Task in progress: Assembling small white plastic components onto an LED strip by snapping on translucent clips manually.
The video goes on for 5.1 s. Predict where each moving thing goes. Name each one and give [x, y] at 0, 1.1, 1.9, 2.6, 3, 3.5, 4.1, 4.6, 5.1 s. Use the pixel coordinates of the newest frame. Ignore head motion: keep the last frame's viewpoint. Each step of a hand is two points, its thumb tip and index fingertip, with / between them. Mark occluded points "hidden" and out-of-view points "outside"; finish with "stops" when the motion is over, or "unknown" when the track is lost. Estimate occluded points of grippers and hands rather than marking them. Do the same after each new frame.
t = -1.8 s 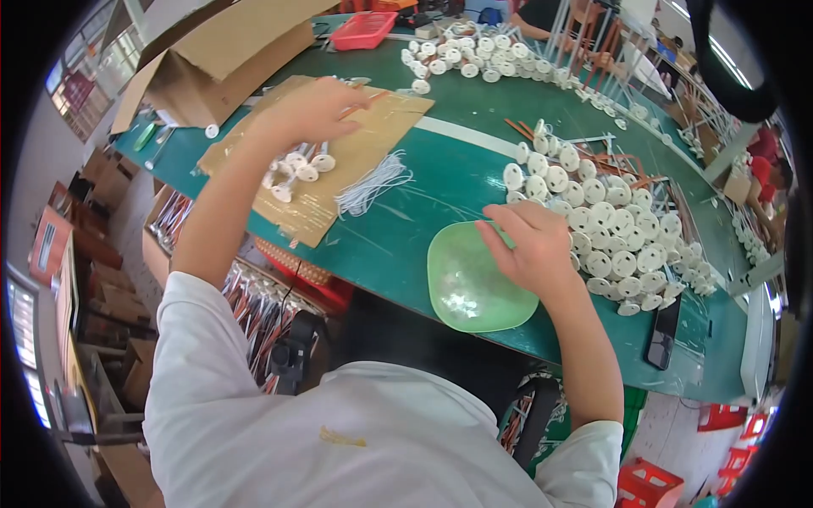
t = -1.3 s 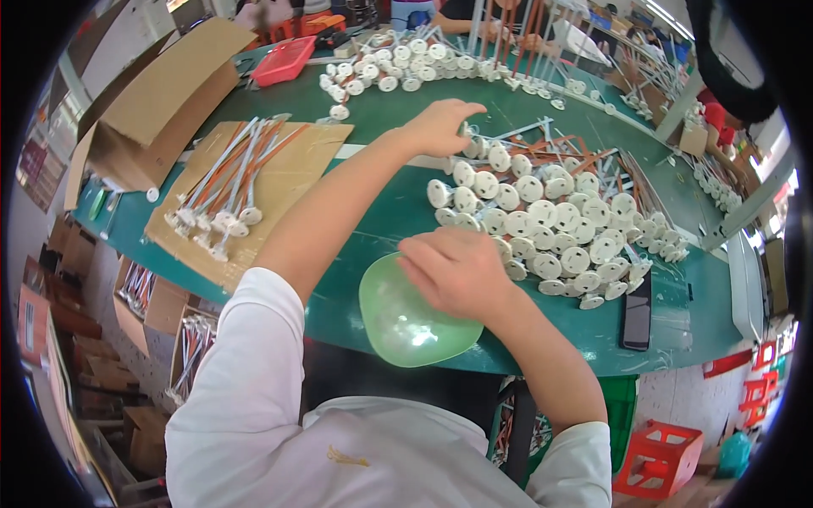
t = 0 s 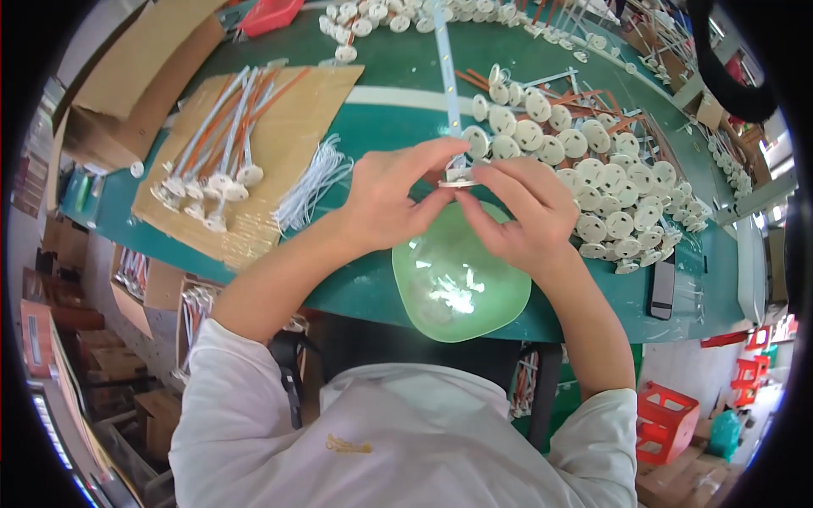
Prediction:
LED strip with round white base: [450, 89] [447, 152] [266, 112] [359, 125] [365, 127] [368, 129] [365, 126] [375, 137] [375, 146]
small translucent clip: hidden hidden hidden [450, 238] [455, 241] [464, 219] [459, 221] [474, 165] [465, 175]
left hand: [450, 188]/[461, 137] [460, 192]/[477, 161] [450, 157]/[458, 120] [454, 178]/[461, 133] [453, 177]/[463, 136] [450, 180]/[461, 134] [449, 186]/[461, 131] [451, 190]/[464, 122] [453, 191]/[463, 125]
right hand: [472, 188]/[480, 172] [473, 179]/[474, 163] [452, 282]/[439, 255] [464, 235]/[458, 227] [465, 237]/[456, 234] [466, 215]/[458, 210] [468, 227]/[461, 213] [490, 173]/[485, 160] [480, 181]/[478, 170]

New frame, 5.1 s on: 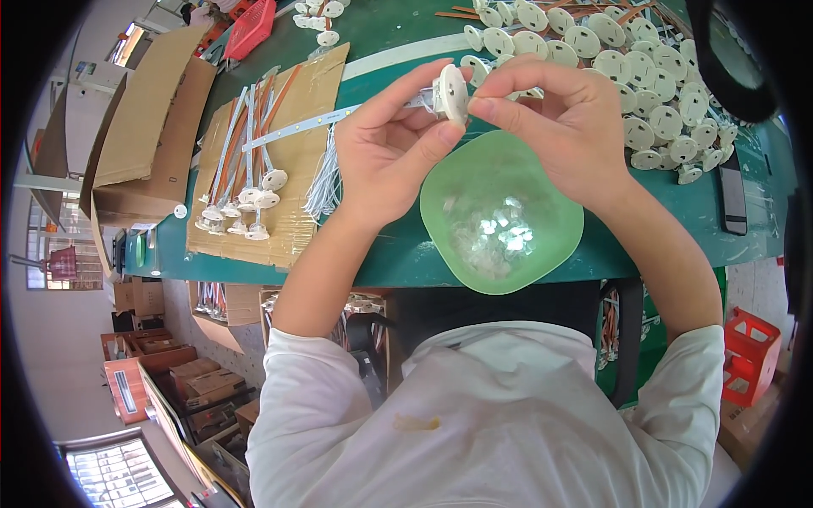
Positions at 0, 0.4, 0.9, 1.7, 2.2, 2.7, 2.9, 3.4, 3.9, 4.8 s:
LED strip with round white base: [356, 112] [356, 110] [359, 109] [357, 117] [360, 121] [335, 119] [284, 59] [227, 154] hidden hidden
left hand: [458, 129]/[441, 57] [453, 121]/[438, 55] [458, 128]/[449, 62] [464, 130]/[446, 65] [463, 133]/[445, 69] [472, 125]/[459, 69] [390, 112]/[389, 86] [230, 199]/[234, 191] [396, 35]/[386, 23] [258, 44]/[264, 26]
right hand: [486, 110]/[478, 99] [485, 117]/[473, 105] [491, 103]/[481, 94] [496, 104]/[493, 99] [497, 108]/[492, 103] [490, 103]/[482, 93] [489, 104]/[481, 79] [479, 117]/[487, 109] [470, 137]/[462, 120] [457, 164]/[460, 157]

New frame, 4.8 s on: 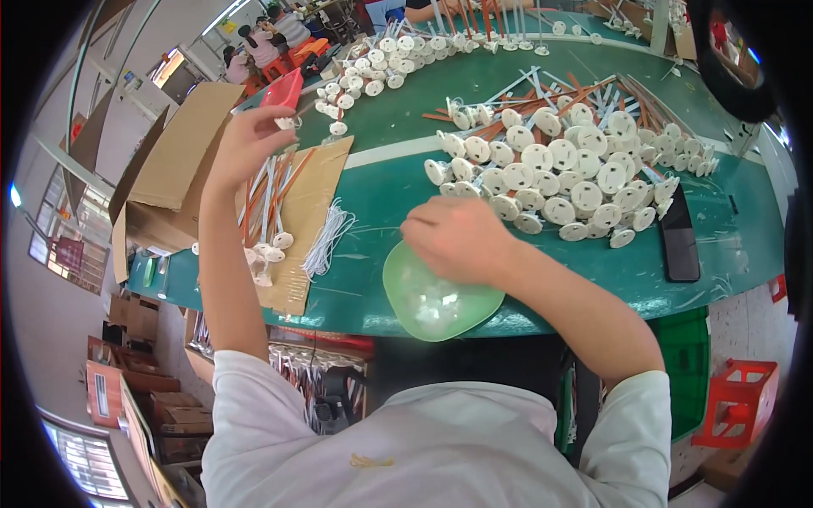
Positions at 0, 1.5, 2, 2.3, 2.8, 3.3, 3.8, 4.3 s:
LED strip with round white base: [287, 123] [394, 173] [393, 170] [395, 172] [385, 165] [354, 156] [354, 161] [345, 196]
small translucent clip: hidden hidden hidden hidden [434, 277] [427, 237] [429, 213] [437, 191]
left hand: [290, 132]/[296, 116] [406, 217]/[418, 184] [429, 198]/[419, 173] [435, 204]/[424, 178] [418, 190]/[421, 170] [410, 192]/[408, 162] [390, 195]/[399, 163] [398, 209]/[405, 167]
right hand: [420, 243]/[423, 238] [435, 206]/[418, 197] [446, 310]/[424, 290] [454, 301]/[445, 292] [443, 274]/[439, 271] [430, 238]/[429, 240] [439, 214]/[430, 214] [446, 190]/[443, 182]

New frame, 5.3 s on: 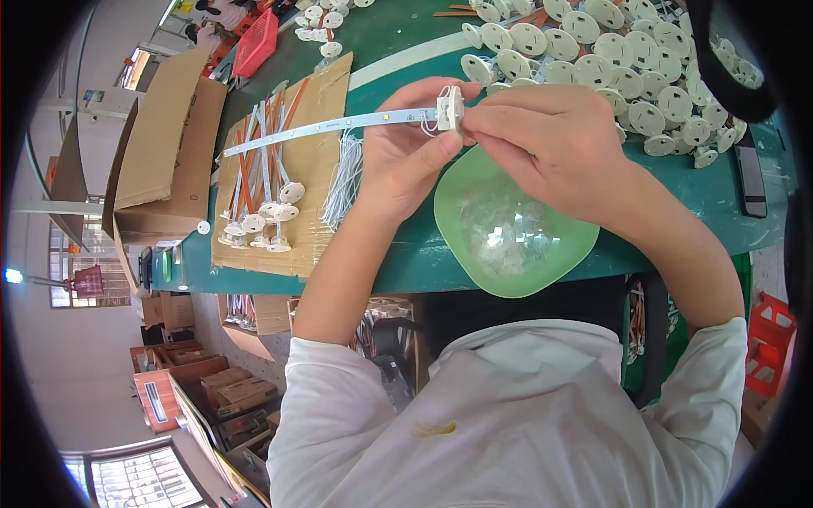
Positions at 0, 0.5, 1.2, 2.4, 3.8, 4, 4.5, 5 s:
LED strip with round white base: [353, 122] [358, 129] [354, 142] [201, 164] hidden hidden hidden hidden
LED strip with round white base: hidden hidden hidden hidden outside outside [455, 40] [422, 60]
left hand: [454, 139]/[449, 79] [442, 136]/[438, 74] [444, 132]/[422, 78] [240, 205]/[220, 218] [445, 16]/outside [401, 41]/[397, 11] [492, 109]/[455, 86] [440, 120]/[479, 99]
right hand: [486, 138]/[472, 125] [487, 126]/[479, 118] [479, 119]/[475, 112] [486, 121]/[485, 107] [478, 161]/[480, 152] [481, 147]/[471, 129] [485, 106]/[481, 85] [488, 124]/[472, 102]

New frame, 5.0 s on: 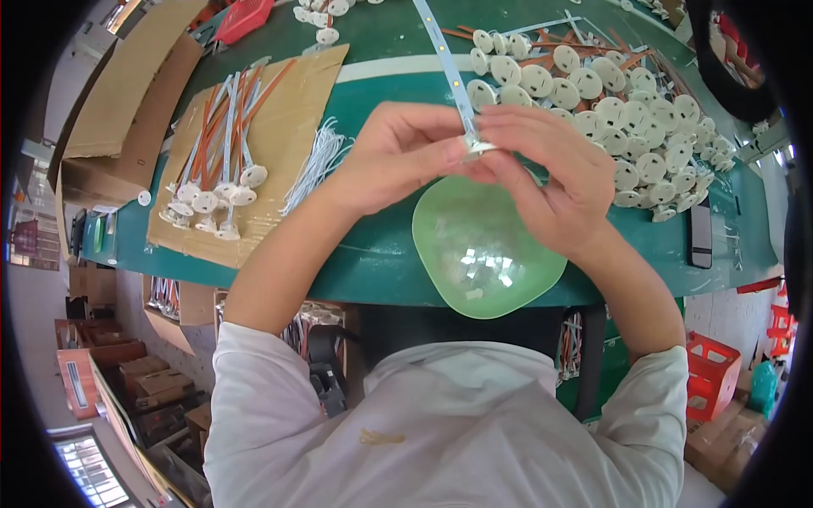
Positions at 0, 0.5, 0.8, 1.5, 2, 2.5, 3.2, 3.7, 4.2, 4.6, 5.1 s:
LED strip with round white base: [452, 76] [456, 95] [459, 102] [457, 89] [440, 86] [411, 67] [360, 86] [373, 107] [366, 103] [366, 101] [377, 108]
small translucent clip: hidden hidden hidden hidden hidden [466, 239] [456, 176] [486, 120] [470, 141] [464, 167] [465, 155]
left hand: [455, 140]/[490, 128] [463, 143]/[479, 138] [448, 131]/[473, 125] [431, 89]/[438, 90] [430, 117]/[439, 116] [432, 100]/[448, 91] [431, 109]/[434, 62] [450, 134]/[446, 88] [447, 129]/[439, 85] [442, 125]/[437, 83] [456, 150]/[460, 99]
right hand: [493, 153]/[490, 130] [501, 152]/[495, 132] [496, 146]/[487, 126] [472, 255]/[458, 234] [488, 250]/[481, 249] [479, 229]/[476, 223] [482, 174]/[477, 169] [502, 128]/[495, 114] [494, 142]/[492, 116] [482, 174]/[474, 138] [481, 154]/[514, 126]

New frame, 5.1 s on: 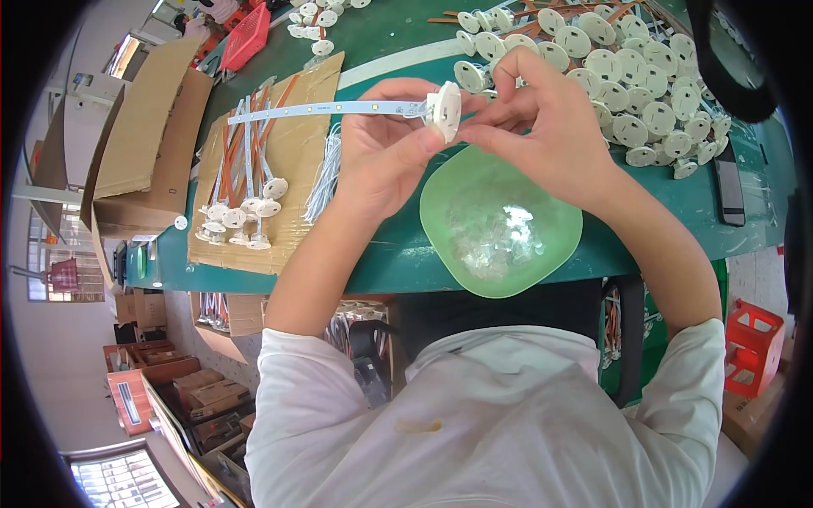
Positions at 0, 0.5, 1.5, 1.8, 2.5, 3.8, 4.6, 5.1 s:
LED strip with round white base: [356, 108] [352, 106] [353, 107] [354, 107] [352, 137] [355, 126] [351, 125] [338, 106]
small translucent clip: [456, 135] [460, 124] [468, 102] [463, 111] [462, 119] hidden hidden hidden
left hand: [436, 131]/[434, 82] [422, 119]/[436, 77] [438, 131]/[431, 83] [440, 127]/[432, 80] [425, 124]/[423, 97] [436, 138]/[432, 83] [439, 128]/[429, 82] [432, 136]/[428, 93]
right hand: [472, 131]/[498, 97] [472, 129]/[478, 115] [486, 104]/[471, 97] [484, 115]/[474, 103] [479, 123]/[478, 117] [481, 121]/[471, 110] [473, 123]/[467, 110] [466, 138]/[457, 131]

